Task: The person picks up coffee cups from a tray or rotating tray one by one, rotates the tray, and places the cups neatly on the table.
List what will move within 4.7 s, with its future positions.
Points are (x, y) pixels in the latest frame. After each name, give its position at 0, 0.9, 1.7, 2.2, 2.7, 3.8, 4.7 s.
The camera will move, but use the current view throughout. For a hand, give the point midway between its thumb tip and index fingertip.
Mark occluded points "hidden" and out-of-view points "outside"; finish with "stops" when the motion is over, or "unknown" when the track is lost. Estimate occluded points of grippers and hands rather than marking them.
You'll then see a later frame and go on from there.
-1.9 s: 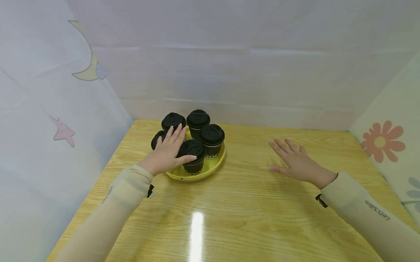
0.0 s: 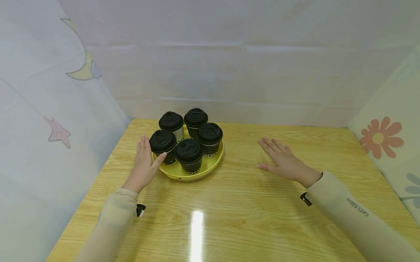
left hand: (159, 144) (159, 157) (162, 160) stops
right hand: (263, 154) (258, 155) (249, 154) (242, 153) (234, 148) (226, 143) (223, 140)

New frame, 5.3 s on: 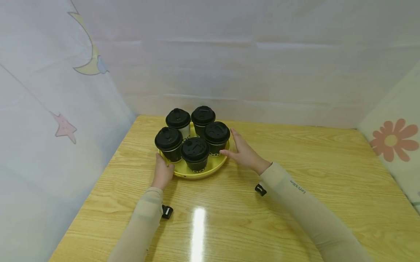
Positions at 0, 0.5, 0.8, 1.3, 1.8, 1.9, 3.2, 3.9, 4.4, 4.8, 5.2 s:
black lidded coffee cup: (196, 154) (196, 154) (198, 153) (200, 153) (199, 152) (199, 152) (206, 150) stops
black lidded coffee cup: (170, 144) (170, 144) (170, 144) (171, 146) (172, 146) (172, 146) (175, 150) stops
black lidded coffee cup: (217, 138) (217, 138) (217, 136) (217, 135) (217, 135) (217, 135) (216, 128) stops

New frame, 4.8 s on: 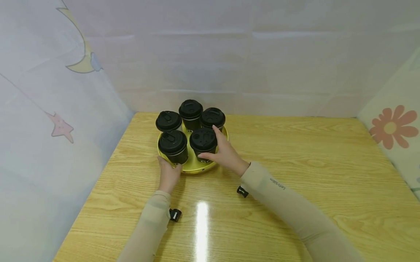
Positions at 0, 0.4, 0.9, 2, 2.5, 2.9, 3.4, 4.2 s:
black lidded coffee cup: (203, 144) (203, 144) (203, 145) (202, 146) (201, 147) (200, 147) (202, 147) (225, 131)
right hand: (210, 139) (209, 140) (210, 141) (208, 143) (207, 146) (203, 147) (206, 145) (228, 130)

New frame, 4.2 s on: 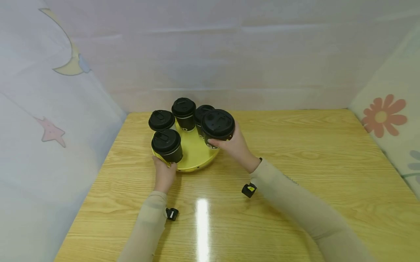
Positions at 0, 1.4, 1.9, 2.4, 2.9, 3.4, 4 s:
black lidded coffee cup: (218, 128) (245, 128) (244, 126) (245, 126) (245, 124) stops
right hand: (221, 127) (248, 125) (250, 124) (249, 122) (249, 120) (250, 119) (252, 119)

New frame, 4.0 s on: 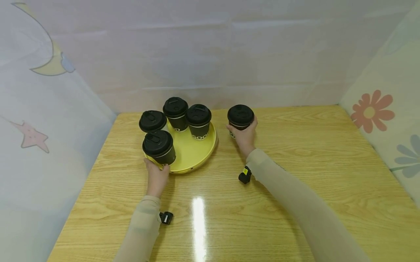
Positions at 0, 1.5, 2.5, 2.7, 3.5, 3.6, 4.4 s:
right hand: (246, 118) (256, 126) (250, 131) (248, 132) (243, 133) (242, 133) (240, 136)

